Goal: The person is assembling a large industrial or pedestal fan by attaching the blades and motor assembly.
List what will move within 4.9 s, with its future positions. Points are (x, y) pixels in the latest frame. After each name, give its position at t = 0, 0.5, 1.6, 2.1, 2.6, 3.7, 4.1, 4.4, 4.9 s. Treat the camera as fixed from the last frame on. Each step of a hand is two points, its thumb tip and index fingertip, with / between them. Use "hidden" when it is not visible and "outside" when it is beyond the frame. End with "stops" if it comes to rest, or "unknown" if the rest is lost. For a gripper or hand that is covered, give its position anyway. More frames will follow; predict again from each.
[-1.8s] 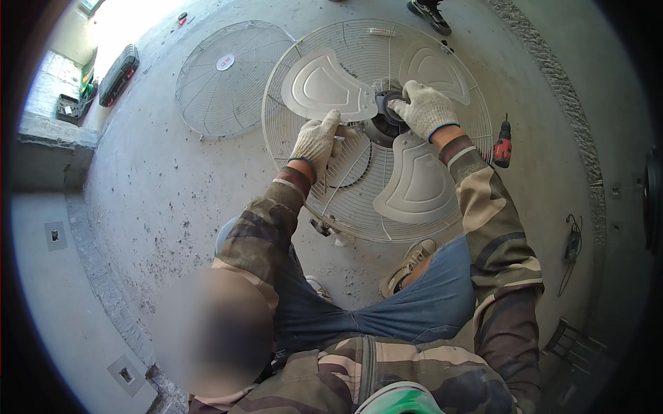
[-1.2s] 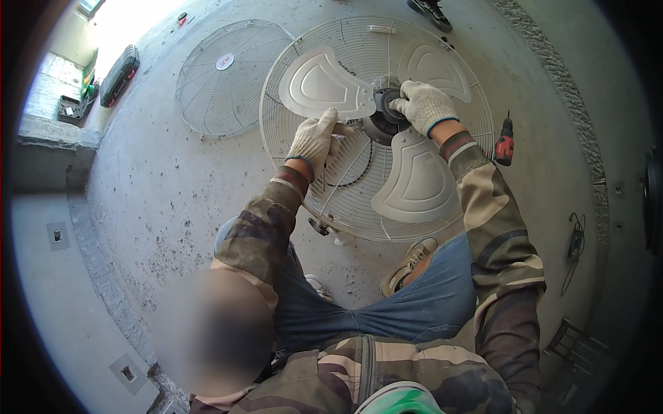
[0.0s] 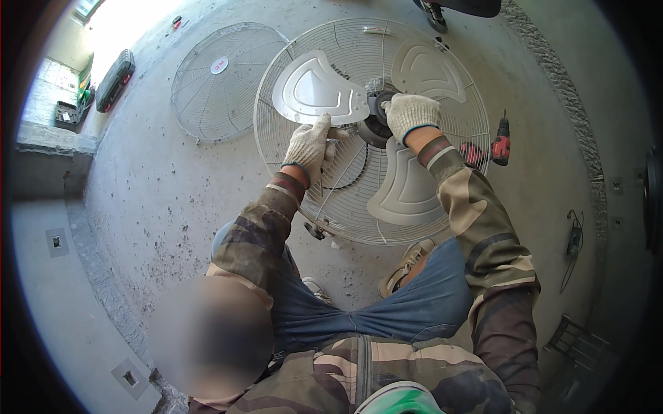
right hand: (386, 106)/(397, 109) (389, 106)/(398, 105) (391, 104)/(397, 103) (391, 106)/(397, 101) (390, 111)/(398, 107) (379, 97)/(393, 95) (397, 102)/(408, 98) (398, 108)/(408, 98) (380, 104)/(393, 93)

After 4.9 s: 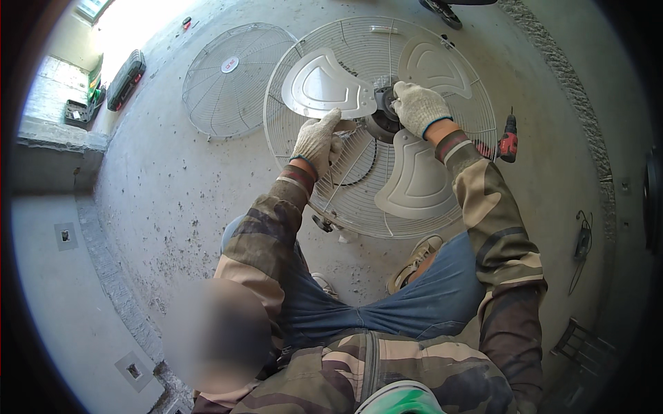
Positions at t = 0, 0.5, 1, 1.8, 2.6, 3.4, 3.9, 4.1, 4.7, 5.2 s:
three-blade fan propeller with black hub: (393, 102) (392, 104) (397, 104) (397, 104) (390, 104) (393, 99) (388, 100) (390, 98) (386, 110) (396, 124)
left hand: (336, 112)/(342, 120) (334, 113)/(341, 115) (333, 109)/(344, 113) (371, 132)/(375, 130) (381, 96)/(377, 107) (405, 86)/(386, 100) (394, 95)/(376, 104) (393, 95)/(375, 101) (388, 108)/(376, 107) (391, 126)/(386, 128)
right hand: (388, 101)/(400, 90) (402, 101)/(412, 95) (426, 107)/(429, 110) (404, 129)/(400, 132) (388, 119)/(386, 123) (388, 108)/(380, 120) (377, 113)/(371, 116) (381, 107)/(381, 112) (415, 122)/(420, 129) (392, 128)/(415, 140)

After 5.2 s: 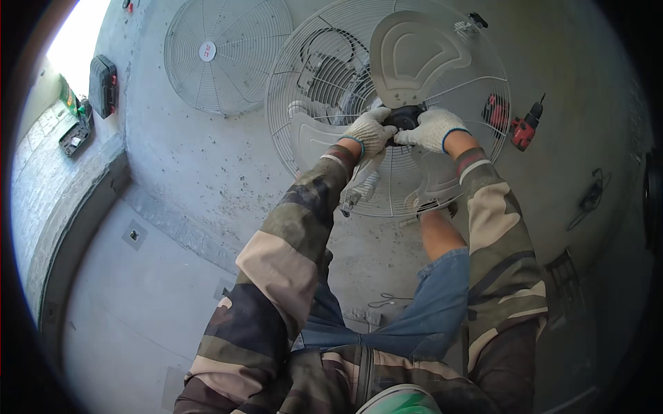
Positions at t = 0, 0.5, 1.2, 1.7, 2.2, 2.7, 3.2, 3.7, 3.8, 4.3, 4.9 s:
three-blade fan propeller with black hub: (402, 120) (403, 129) (404, 133) (402, 137) (404, 147) (407, 148) (399, 142) (390, 156) (389, 173) (387, 191) (400, 242)
left hand: (395, 130)/(392, 119) (387, 117)/(372, 116) (384, 121)/(378, 121) (380, 119)/(379, 113) (364, 168)/(359, 170) (389, 178)/(385, 174) (388, 139)/(381, 156) (384, 168)/(378, 178) (384, 179)/(380, 187) (383, 196)/(380, 216) (386, 247)/(395, 234)
right hand: (395, 138)/(421, 129) (396, 141)/(411, 136) (397, 144)/(416, 137) (404, 156)/(418, 162) (416, 174)/(425, 168) (431, 161)/(443, 148) (412, 168)/(405, 166) (395, 164)/(396, 158) (400, 184)/(399, 178) (397, 207)/(397, 197) (407, 224)/(403, 214)

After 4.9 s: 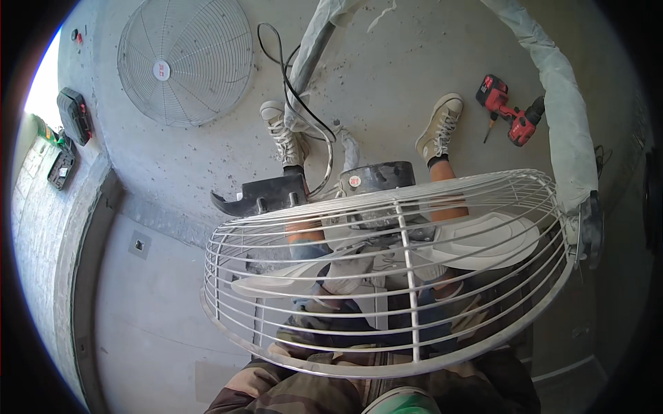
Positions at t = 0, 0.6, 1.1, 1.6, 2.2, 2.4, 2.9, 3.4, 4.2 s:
three-blade fan propeller with black hub: (385, 259) (388, 255) (379, 219) (384, 234) (380, 223) (374, 193) (365, 163) (367, 161) (360, 160)
small thin screwdriver: hidden hidden hidden hidden hidden (371, 249) (362, 225) (335, 189) (290, 128)
left hand: (372, 263)/(380, 252) (379, 248)/(381, 244) (374, 233)/(375, 223) (371, 235)/(374, 233) (371, 227)/(378, 231) (370, 204)/(378, 213) (363, 177)/(368, 180) (362, 135)/(360, 127) (355, 136)/(346, 127)
right hand: (392, 240)/(389, 228) (398, 233)/(393, 223) (399, 216)/(393, 211) (388, 236)/(387, 225) (383, 236)/(382, 224) (385, 192)/(391, 192) (370, 161)/(384, 167) (355, 166)/(366, 168) (343, 166)/(361, 163)

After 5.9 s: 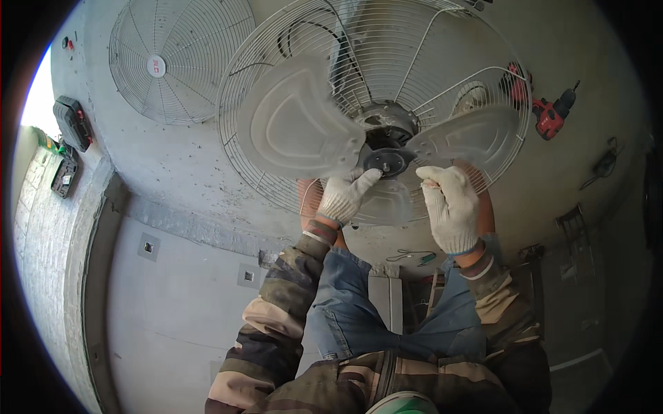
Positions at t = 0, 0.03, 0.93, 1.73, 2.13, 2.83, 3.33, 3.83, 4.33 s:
three-blade fan propeller with black hub: (385, 162) (384, 164) (402, 162) (415, 161) (413, 163) (418, 204) (426, 233) (427, 227) (423, 222)
left hand: (376, 170)/(370, 181) (377, 171)/(374, 183) (286, 202)/(262, 193) (364, 197)/(378, 180) (392, 185)/(389, 175) (392, 225)/(386, 244) (400, 230)/(402, 235) (402, 232)/(404, 230) (394, 231)/(390, 242)
right hand: (420, 184)/(426, 159) (416, 186)/(424, 163) (409, 185)/(428, 167) (417, 164)/(425, 170) (422, 171)/(422, 171) (437, 219)/(426, 203) (448, 239)/(443, 217) (445, 239)/(445, 217) (440, 235)/(441, 221)

